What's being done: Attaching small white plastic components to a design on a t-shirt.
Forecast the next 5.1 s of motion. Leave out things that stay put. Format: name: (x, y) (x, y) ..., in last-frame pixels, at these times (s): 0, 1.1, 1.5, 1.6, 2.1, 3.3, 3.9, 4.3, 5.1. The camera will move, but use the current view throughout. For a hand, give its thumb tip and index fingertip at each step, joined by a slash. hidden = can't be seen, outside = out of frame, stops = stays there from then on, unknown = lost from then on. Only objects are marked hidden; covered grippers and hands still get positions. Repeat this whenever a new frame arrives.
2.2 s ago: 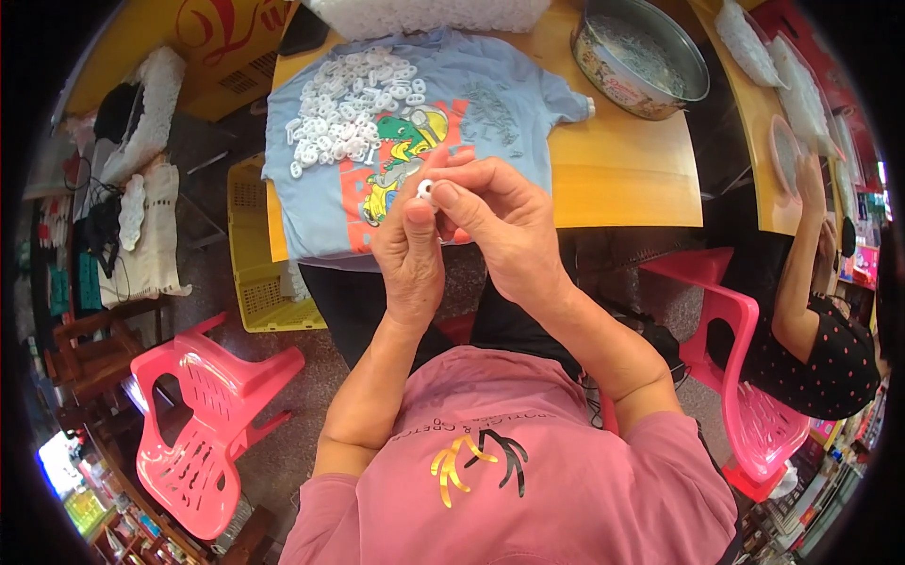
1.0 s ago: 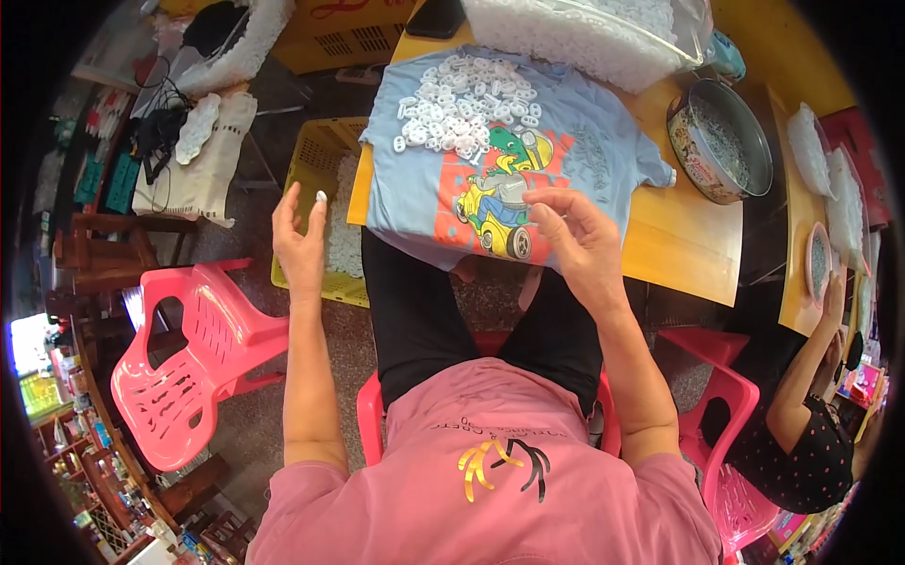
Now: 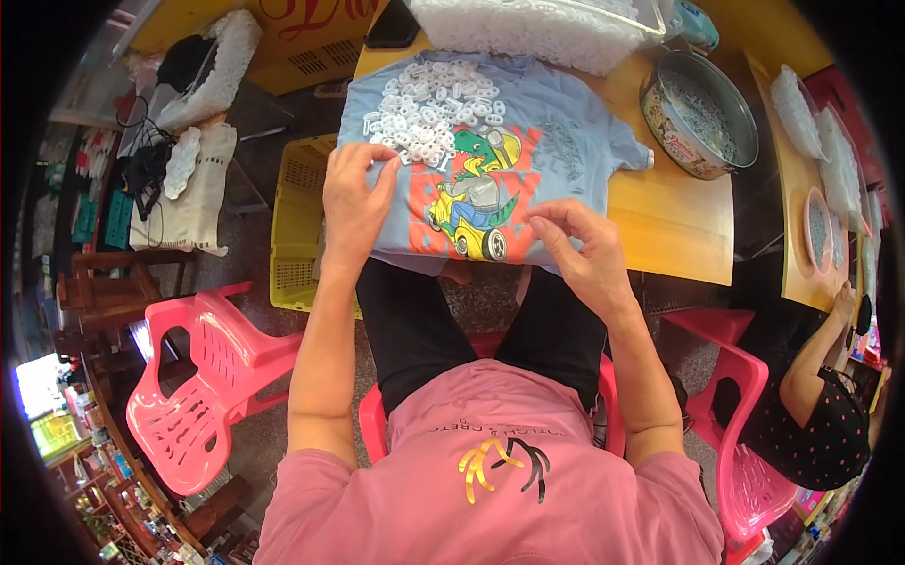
white plastic two-hole insert: (402, 158) (502, 204) (501, 213) (509, 217) (545, 258) (514, 223) (505, 224) stops
left hand: (396, 164)/(394, 160) (501, 210)/(494, 183) (495, 220)/(495, 217) (508, 224)/(508, 222) (539, 262)/(535, 253) (506, 226)/(509, 220) unknown
right hand: (539, 222)/(535, 215) (517, 211)/(509, 198) (516, 221)/(509, 211) (528, 225)/(522, 215) (612, 240)/(609, 245) (678, 224)/(679, 225) (602, 214)/(592, 194) (604, 218)/(589, 196) (592, 215)/(587, 201)

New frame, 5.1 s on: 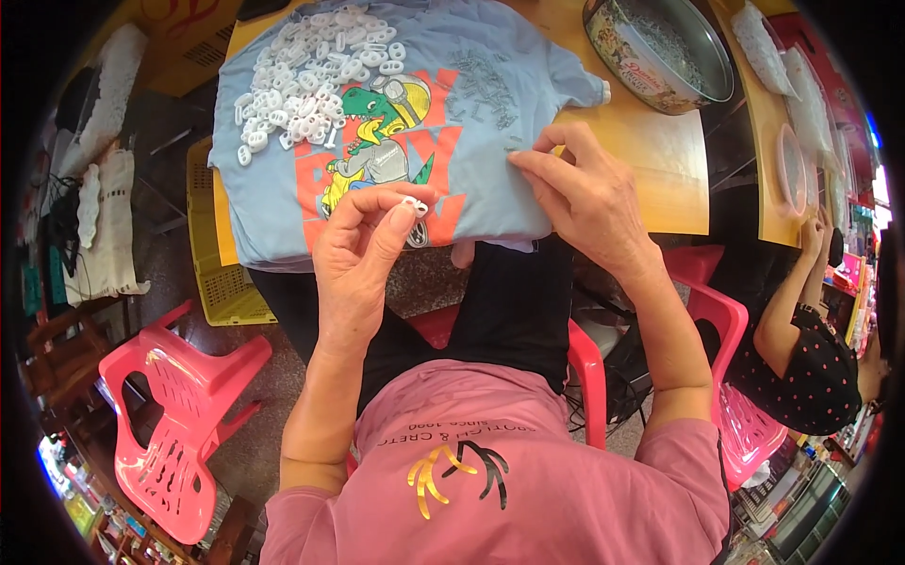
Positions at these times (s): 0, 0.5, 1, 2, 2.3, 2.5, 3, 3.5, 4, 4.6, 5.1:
white plastic two-hole insert: (414, 206) (412, 209) (416, 210) (461, 200) (475, 195) (471, 193) (472, 200) (466, 200) (457, 198) stops
small metal spring: hidden (509, 147) (511, 144) (499, 169) (494, 180) (487, 178) (479, 196) (474, 196) (465, 197) stops
left hand: (402, 212)/(408, 203) (399, 214)/(404, 205) (403, 215)/(406, 206) (445, 197)/(454, 194) (459, 195)/(467, 191) (455, 196)/(463, 187) (455, 203)/(457, 200) (455, 203)/(453, 200) (447, 204)/(450, 201) (446, 202)/(448, 199) (448, 210)/(447, 204)
right hand: (536, 171)/(527, 154) (543, 160)/(544, 149) (531, 139)/(535, 133) (499, 191)/(492, 177) (510, 172)/(495, 158) (501, 175)/(485, 172) (495, 181)/(480, 181) (492, 186)/(477, 185) (481, 190)/(471, 189) unknown

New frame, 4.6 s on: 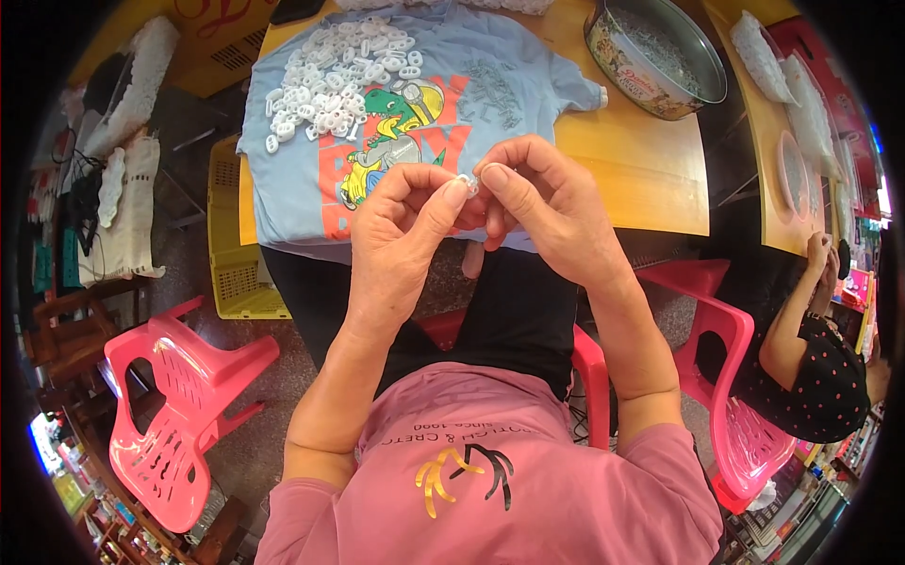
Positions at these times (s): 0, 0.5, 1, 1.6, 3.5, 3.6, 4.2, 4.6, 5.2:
left hand: (454, 185)/(457, 185) (456, 193)/(455, 189) (459, 190)/(455, 192) (452, 187)/(452, 190) (468, 178)/(472, 199) (468, 181)/(471, 202) (457, 171)/(462, 194) (439, 176)/(452, 205) (461, 184)/(467, 210)

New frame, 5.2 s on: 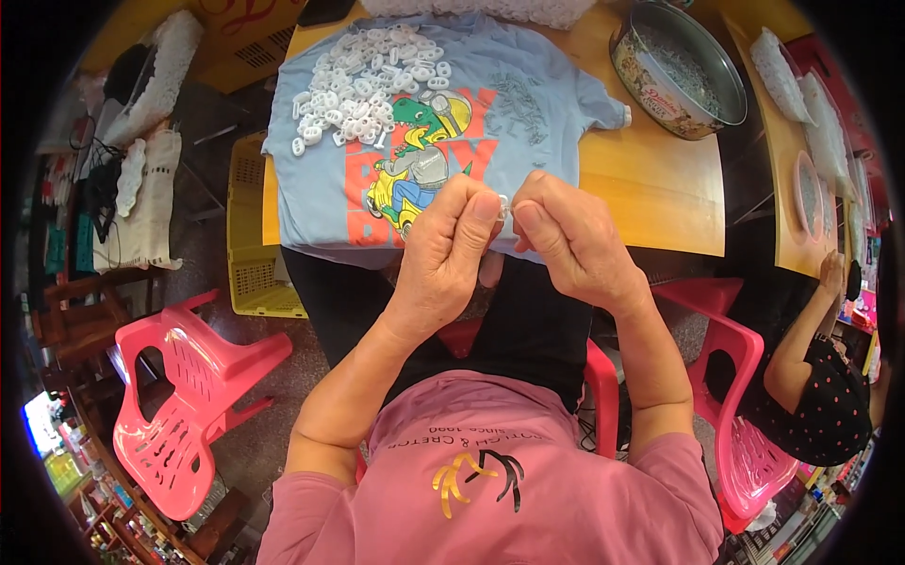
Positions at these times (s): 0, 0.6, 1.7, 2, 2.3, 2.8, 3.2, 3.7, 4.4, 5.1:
white plastic two-hole insert: (502, 206) (514, 212) (411, 177) (415, 176) (434, 185) (450, 182) stops
white oval plastic shell: (437, 83) (437, 83) (435, 83) (440, 92) (467, 168) (470, 175) (468, 172) (466, 175) stops
left hand: (488, 199)/(492, 224) (501, 202)/(505, 219) (393, 174)/(412, 199) (400, 175)/(417, 199) (414, 181)/(434, 204) (432, 181)/(452, 204) stops
right hand: (523, 208)/(524, 219) (522, 209)/(524, 215) (445, 85)/(445, 75) (458, 96)/(453, 87) (486, 163)/(463, 153) (490, 174)/(472, 156) (489, 170)/(472, 149) (492, 171)/(469, 153) (489, 170)/(474, 153) (494, 169)/(465, 158)

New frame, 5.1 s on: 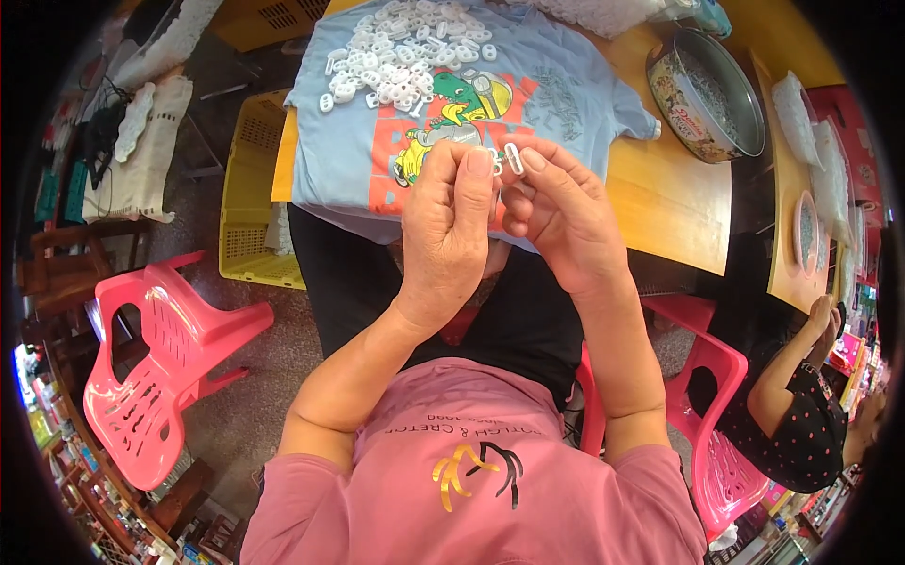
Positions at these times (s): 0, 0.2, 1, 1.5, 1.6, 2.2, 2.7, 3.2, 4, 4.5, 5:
white oval plastic shell: (513, 158) (514, 160) (512, 160) (510, 160) (511, 159) (499, 163) (499, 171) (502, 196) (474, 197) (498, 198) (407, 185)
left hand: (481, 155)/(495, 180) (483, 155)/(501, 180) (484, 161)/(494, 183) (487, 163)/(495, 184) (488, 163)/(495, 183) (480, 168)/(489, 179) (472, 164)/(512, 115) (470, 190)/(541, 160) (435, 199)/(508, 142) (475, 202)/(535, 182) (367, 182)/(468, 143)
right hand: (538, 155)/(507, 140) (537, 158)/(505, 140) (530, 163)/(517, 140) (523, 173)/(515, 145) (521, 173)/(517, 144) (520, 176)/(513, 145) (516, 174)/(503, 152) (522, 203)/(518, 183) (490, 204)/(466, 164) (515, 209)/(483, 180) (418, 184)/(404, 144)

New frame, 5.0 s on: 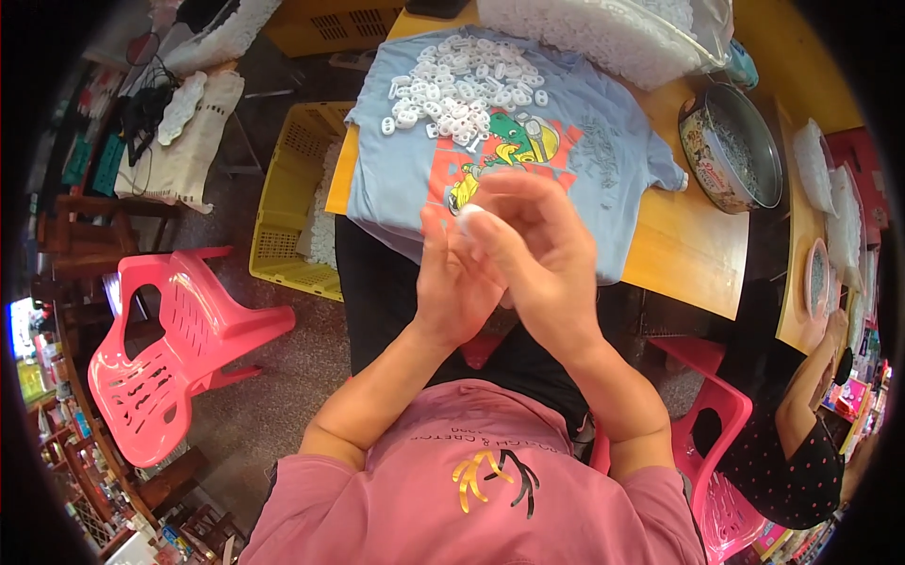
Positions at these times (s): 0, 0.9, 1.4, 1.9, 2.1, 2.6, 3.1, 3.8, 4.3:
white plastic two-hole insert: hidden hidden (460, 142) (454, 145) (451, 145) (451, 147) (542, 171) (545, 198) (560, 229)
left hand: (430, 210)/(519, 184) (459, 209)/(496, 182) (460, 209)/(492, 188) (466, 209)/(495, 191) (468, 208)/(494, 190) (471, 209)/(495, 194) (529, 206)/(519, 184) (536, 211)/(536, 203) (553, 234)/(553, 229)
right hand: (479, 218)/(468, 180) (514, 101)/(517, 92) (475, 137)/(482, 134) (469, 147)/(473, 143) (464, 149)/(470, 143) (463, 151)/(463, 142) (560, 171)/(546, 162) (567, 210)/(556, 202) (576, 242)/(575, 234)

